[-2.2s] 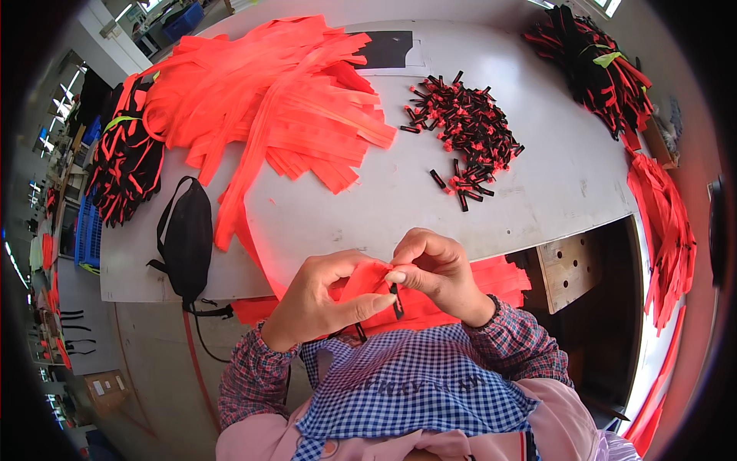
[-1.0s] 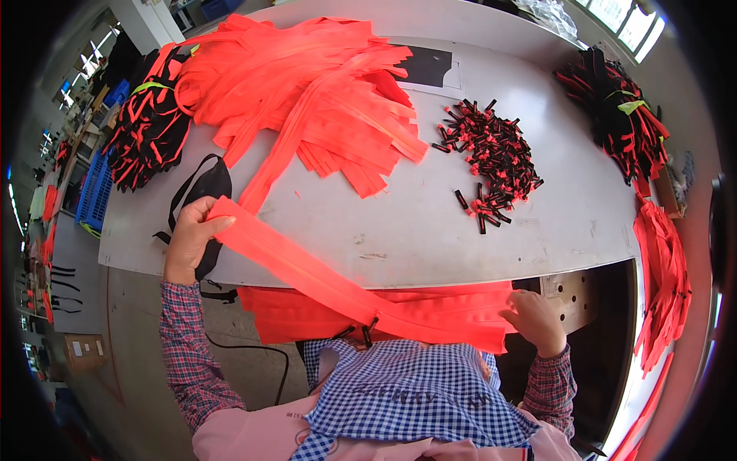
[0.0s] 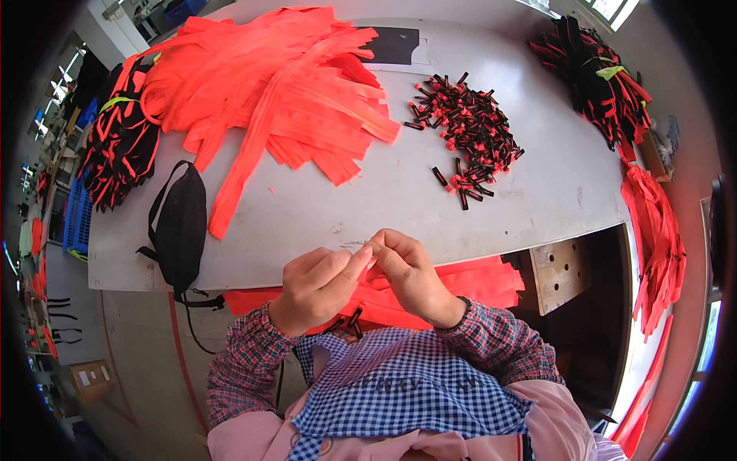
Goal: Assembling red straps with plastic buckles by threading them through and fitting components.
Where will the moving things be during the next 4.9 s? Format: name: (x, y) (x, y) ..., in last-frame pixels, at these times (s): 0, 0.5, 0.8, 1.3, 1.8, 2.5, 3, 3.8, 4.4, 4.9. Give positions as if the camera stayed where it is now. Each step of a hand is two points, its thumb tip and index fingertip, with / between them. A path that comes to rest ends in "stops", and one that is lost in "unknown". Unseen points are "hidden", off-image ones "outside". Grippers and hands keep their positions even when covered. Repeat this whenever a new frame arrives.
red zipper strap: (366, 295) (368, 294) (371, 294) (392, 294) (381, 297) (365, 290) (382, 295) (387, 298) stops
red slider with black pull tab: (440, 177) (440, 177) (441, 180) (399, 261) (387, 263) (369, 264) (376, 280) (376, 289) (360, 292) (363, 291)
left hand: (350, 264)/(367, 250) (327, 250)/(331, 234) (331, 249)/(334, 234) (370, 273)/(384, 256) (365, 279)/(377, 263) (357, 251)/(363, 225) (364, 266)/(374, 239) (377, 283)/(382, 256) (371, 282)/(376, 252) (372, 281)/(383, 254)
right hand: (373, 243)/(365, 259) (439, 194)/(448, 188) (446, 193)/(452, 189) (392, 279)/(407, 261) (380, 282)/(393, 262) (387, 259)/(382, 257) (385, 266)/(387, 264) (386, 270)/(381, 267) stops

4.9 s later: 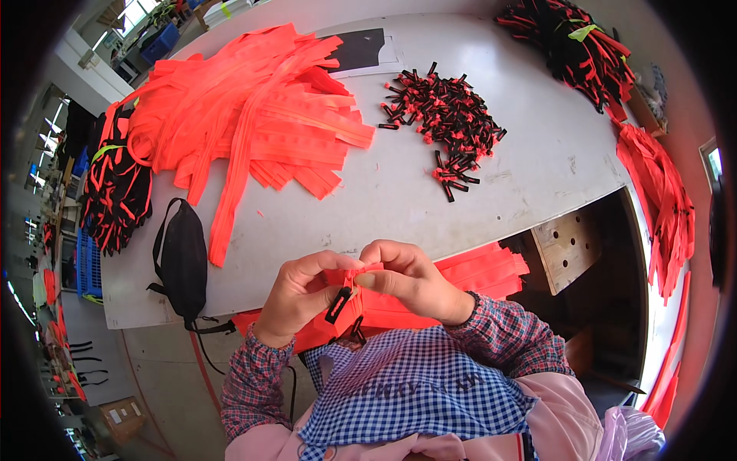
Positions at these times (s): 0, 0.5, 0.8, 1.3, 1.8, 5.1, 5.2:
red zipper strap: (371, 309) (363, 308) (354, 312) (354, 313) (355, 311) (379, 319) (379, 319)
red zipper strap: (240, 159) (240, 159) (240, 159) (240, 159) (240, 159) (315, 220) (316, 221)
red slider with black pull tab: (340, 302) (357, 279) (352, 294) (354, 294) (365, 304) (367, 328) (367, 328)
left hand: (351, 290)/(359, 262) (347, 292)/(350, 275) (347, 297)/(352, 283) (351, 298)/(354, 285) (358, 296)/(360, 285) (338, 289)/(331, 259) (340, 288)/(333, 258)
right hand: (365, 281)/(359, 278) (358, 294)/(355, 277) (358, 304)/(353, 284) (361, 305)/(355, 286) (360, 307)/(362, 291) (344, 277)/(345, 265) (346, 277)/(347, 267)

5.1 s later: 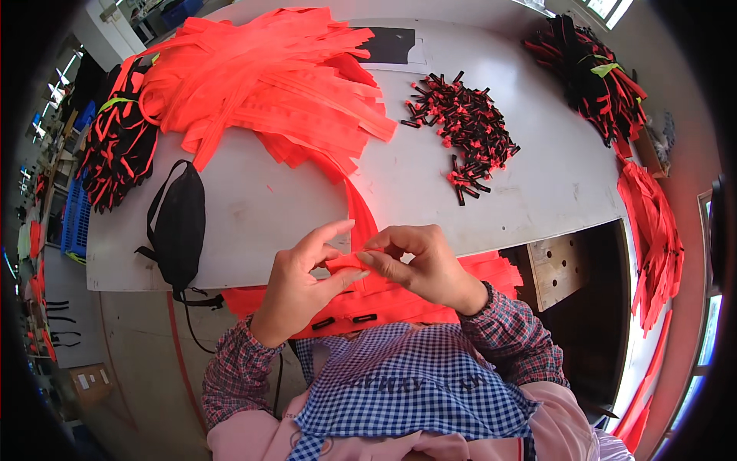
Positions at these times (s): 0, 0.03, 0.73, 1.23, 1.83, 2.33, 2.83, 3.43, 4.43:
red zipper strap: (352, 196) (354, 197) (371, 207) (388, 206) (391, 207) (385, 206) (380, 201) (382, 196) (400, 198)
red slider with black pull tab: hidden hidden hidden hidden (441, 239) (419, 257) (404, 244) (401, 263) (359, 254)
left hand: (353, 273)/(350, 241) (355, 271)/(352, 240) (366, 267)/(370, 257) (346, 256)/(345, 243) (377, 251)/(379, 237) (387, 259)/(389, 246) (393, 259)/(395, 244) (384, 251)/(387, 225) (389, 264)/(395, 235)
right hand: (364, 260)/(364, 248) (366, 261)/(367, 251) (394, 242)/(389, 253) (446, 177)/(450, 172) (450, 210)/(429, 208) (414, 250)/(411, 239) (410, 250)/(404, 245) (405, 249)/(393, 245) (407, 255)/(398, 254)

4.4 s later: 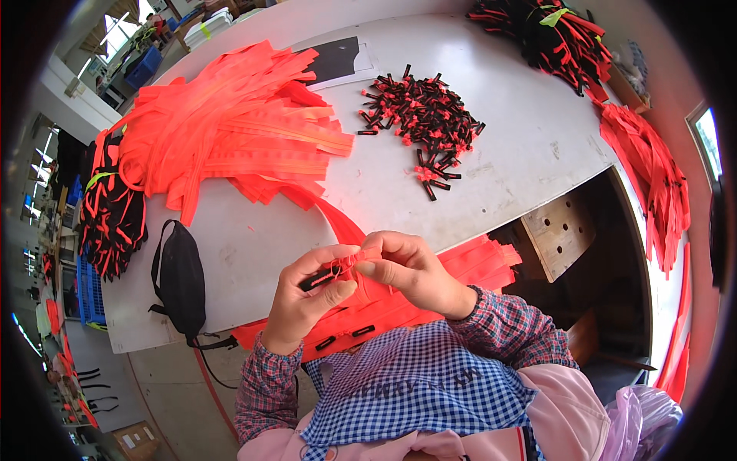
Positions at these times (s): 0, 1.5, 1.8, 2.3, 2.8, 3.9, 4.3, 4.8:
red zipper strap: (336, 219) (336, 230) (335, 227) (332, 228) (347, 244) stops
red slider with black pull tab: (320, 278) (331, 299) (329, 297) (327, 300) (363, 296) (382, 283) (387, 282) (405, 267)
left hand: (351, 280)/(351, 251) (358, 302)/(356, 288) (358, 300)/(358, 288) (361, 295)/(356, 285) (368, 302)/(374, 293) (391, 284)/(397, 281) (393, 279)/(399, 278) (395, 276)/(400, 271)
right hand: (366, 268)/(358, 269) (360, 313)/(364, 297) (357, 312)/(361, 297) (358, 304)/(359, 289) (377, 290)/(371, 292) (402, 280)/(398, 285) (405, 274)/(399, 278) (406, 272)/(401, 274)

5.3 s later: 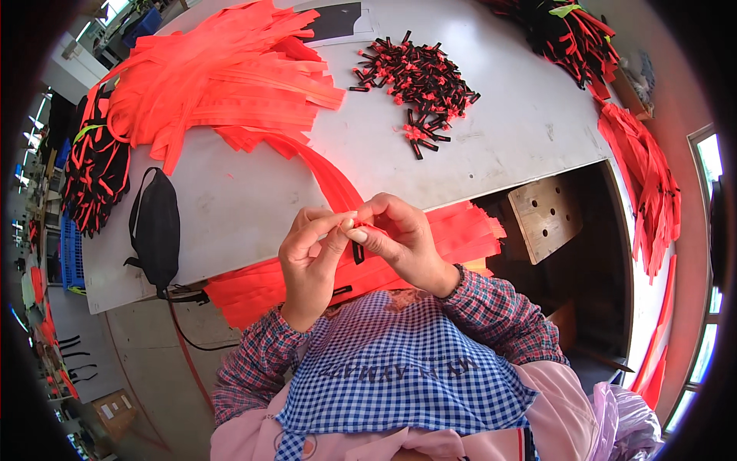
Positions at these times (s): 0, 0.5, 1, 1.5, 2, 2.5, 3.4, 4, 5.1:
red zipper strap: (330, 181) (285, 185) (220, 249) (223, 234) (222, 219) (204, 231) (208, 265) (335, 260) (342, 244)
red slider with black pull tab: (357, 248) (291, 272) (265, 265) (242, 258) (237, 264) (222, 271) (243, 276) hidden hidden
left hand: (343, 224)/(350, 214) (210, 208)/(227, 201) (46, 312)/(42, 298) (144, 210)/(156, 193) (182, 217)/(182, 198) (164, 250)/(159, 228) (177, 253)/(168, 258) (317, 272)/(306, 254) (333, 215)/(337, 208)
right hand: (357, 231)/(354, 226) (284, 267)/(268, 235) (319, 239)/(304, 219) (239, 260)/(241, 232) (223, 249)/(224, 226) (205, 260)/(215, 235) (224, 268)/(217, 246) (355, 263)/(365, 243) (346, 215)/(351, 217)

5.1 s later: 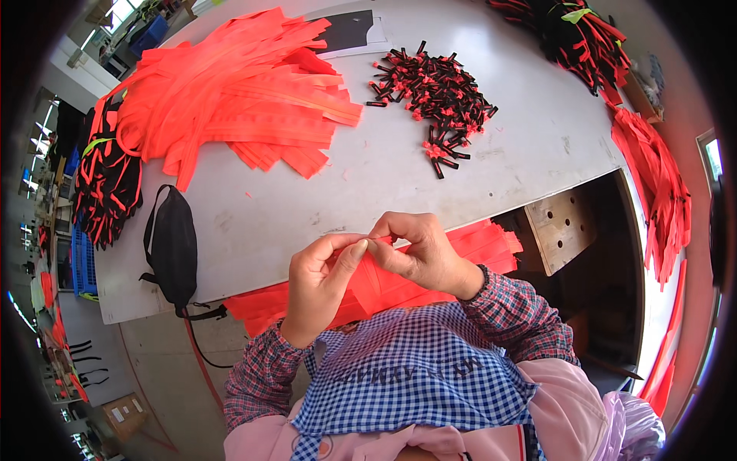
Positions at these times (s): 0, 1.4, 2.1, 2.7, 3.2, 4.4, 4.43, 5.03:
red zipper strap: (368, 274) (359, 252) (364, 255) (379, 262) (379, 269) (381, 276) (380, 275) (382, 291)
red slider with black pull tab: (436, 168) (410, 164) (418, 238) (395, 231) (414, 247) (346, 274) (348, 277) (378, 277)
left hand: (360, 247)/(362, 238) (351, 230)/(342, 217) (362, 230)/(356, 218) (372, 241)/(372, 225) (375, 248)/(377, 233) (373, 273)/(374, 231) (374, 271)/(372, 227) (375, 279)/(379, 266)
right hand: (372, 245)/(376, 246) (452, 153)/(441, 164) (414, 211)/(409, 221) (395, 243)/(389, 216) (398, 259)/(392, 222) (386, 260)/(379, 251) (385, 262)/(378, 251) (381, 293)/(380, 267)

